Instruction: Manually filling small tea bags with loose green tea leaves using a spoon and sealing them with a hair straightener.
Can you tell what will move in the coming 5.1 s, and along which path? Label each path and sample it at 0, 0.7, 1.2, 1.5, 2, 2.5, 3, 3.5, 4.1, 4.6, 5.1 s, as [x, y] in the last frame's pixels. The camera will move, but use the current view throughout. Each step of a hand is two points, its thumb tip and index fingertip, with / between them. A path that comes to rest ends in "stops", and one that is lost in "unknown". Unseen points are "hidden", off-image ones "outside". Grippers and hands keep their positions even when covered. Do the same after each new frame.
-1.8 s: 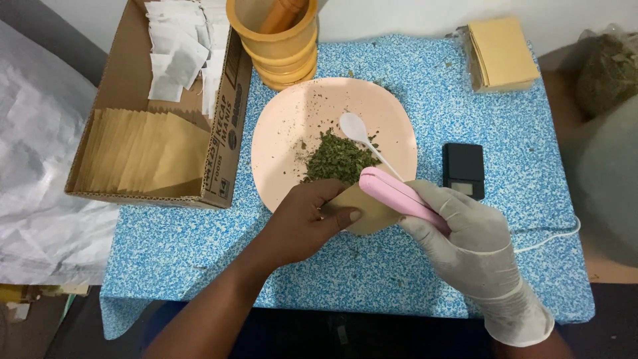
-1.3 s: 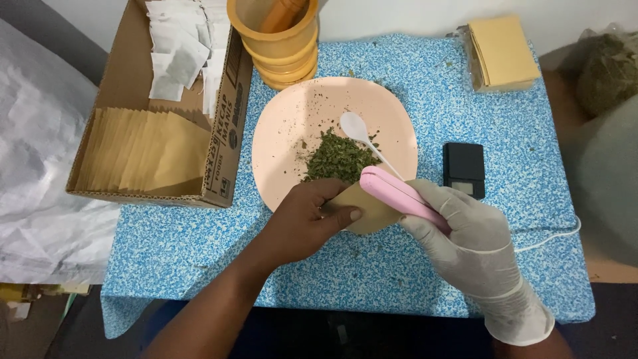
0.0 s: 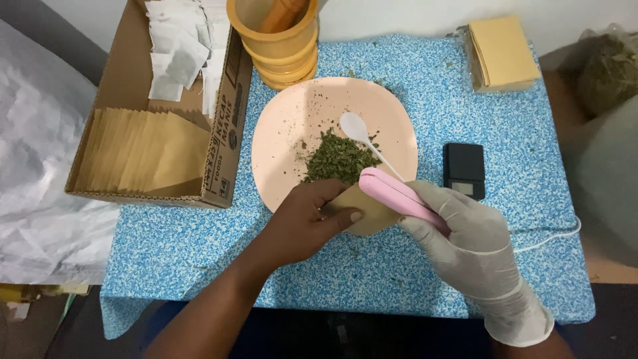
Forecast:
pink hair straightener: [406, 201] [405, 202] [404, 203] [404, 202] [403, 202] [402, 203] [425, 188] [520, 152] [517, 165] stops
brown paper pouch: [367, 210] [366, 211] [365, 211] [366, 211] [365, 212] [365, 212] [367, 209] [359, 200] [353, 188] [348, 192] [343, 213]
left hand: [357, 211]/[356, 209] [357, 210]/[353, 213] [357, 209]/[362, 204] [356, 210]/[360, 204] [354, 209]/[356, 209] [356, 210]/[362, 204] [353, 206]/[358, 204] [347, 193]/[351, 184] [341, 185]/[343, 157] [328, 176]/[324, 156] [314, 182]/[329, 158]
right hand: [405, 219]/[410, 183] [403, 222]/[409, 183] [403, 221]/[411, 183] [401, 220]/[409, 182] [400, 221]/[408, 183] [399, 222]/[407, 184] [420, 210]/[417, 162] [502, 158]/[525, 165] [469, 162]/[481, 120] [375, 208]/[380, 177] [368, 221]/[364, 197]

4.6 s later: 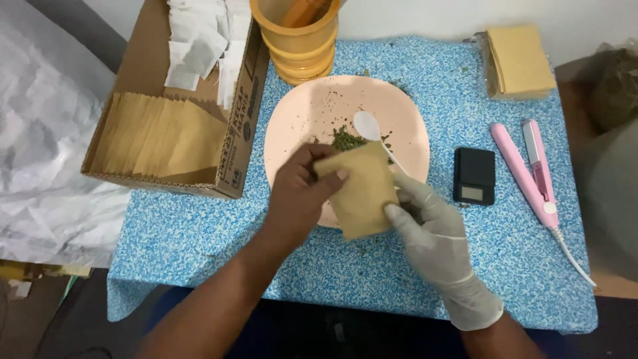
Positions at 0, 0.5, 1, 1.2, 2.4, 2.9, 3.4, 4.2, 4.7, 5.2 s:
brown paper pouch: [359, 190] [353, 210] [284, 121] [218, 109] [200, 136] [202, 135] [205, 140] stops
white tea bag: [203, 54] [203, 54] [203, 54] [203, 54] [203, 54] [203, 54] [203, 54] [231, 50] [226, 52] [223, 52]
left hand: [343, 172]/[340, 152] [330, 177]/[346, 154] [224, 128]/[223, 117] [161, 124]/[158, 111] [180, 165]/[179, 159] [173, 166]/[176, 158] [177, 62]/[170, 65] [199, 33]/[208, 27] [195, 40]/[203, 32] [199, 45]/[204, 27]
right hand: [387, 207]/[393, 177] [379, 220]/[376, 196] [401, 197]/[410, 157] [381, 190]/[385, 153] [382, 201]/[386, 169] [383, 203]/[385, 171] [334, 192]/[328, 168] [328, 182]/[324, 161] stops

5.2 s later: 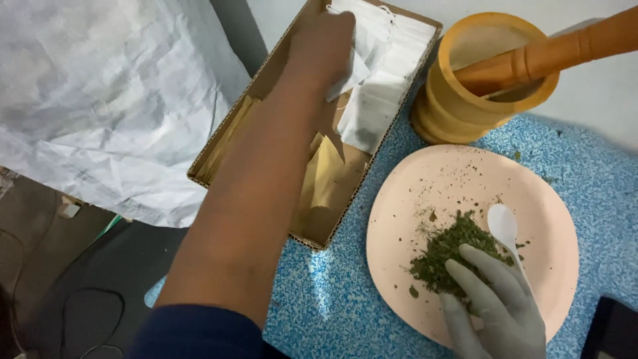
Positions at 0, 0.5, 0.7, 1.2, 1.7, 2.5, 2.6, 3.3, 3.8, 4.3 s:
white tea bag: [351, 72] [381, 53] [440, 138] [469, 269] [485, 296] [452, 280] [453, 283] [444, 278] [446, 275] [448, 283]
white plastic spoon: [511, 247] [511, 247] [511, 247] [511, 247] [511, 247] [505, 251] [504, 252] [541, 249] [534, 301] [512, 320]
left hand: [331, 58]/[344, 41] [356, 43]/[350, 14] [416, 156]/[397, 103] [485, 299]/[459, 260] [473, 306]/[477, 281] [437, 267]/[437, 268] [437, 269]/[437, 271] [438, 272]/[435, 267] [439, 268]/[440, 263] [446, 276]/[450, 262]
right hand: [449, 293]/[451, 264] [457, 293]/[468, 262] [476, 290]/[492, 251] [470, 288]/[480, 271] [500, 331]/[508, 314] [518, 281]/[540, 276] [515, 277]/[534, 279] [559, 280]/[564, 278] [573, 343]/[573, 320] [548, 355]/[546, 333]

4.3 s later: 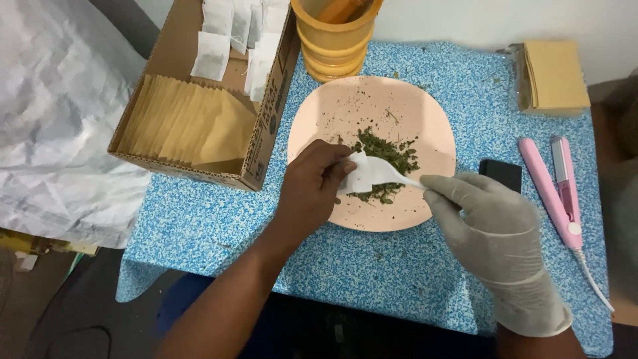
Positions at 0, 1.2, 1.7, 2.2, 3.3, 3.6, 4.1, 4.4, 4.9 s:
white tea bag: [356, 173] [366, 162] [371, 167] [372, 171] [372, 175] [374, 179] [373, 183] [368, 173] [370, 175]
white plastic spoon: [401, 178] [414, 170] [408, 175] [405, 176] [404, 181] [407, 185] [408, 187] [400, 181] [403, 184]
left hand: [348, 163]/[350, 154] [355, 179]/[356, 148] [354, 177]/[357, 146] [349, 166]/[359, 145] [345, 160]/[365, 148] [348, 162]/[369, 149] [349, 167]/[370, 146] [342, 157]/[363, 138] [345, 161]/[365, 139]
right hand: [428, 192]/[425, 179] [444, 185]/[443, 172] [438, 188]/[438, 177] [437, 191]/[436, 178] [433, 192]/[423, 178] [429, 194]/[422, 180] [425, 194]/[416, 183] stops

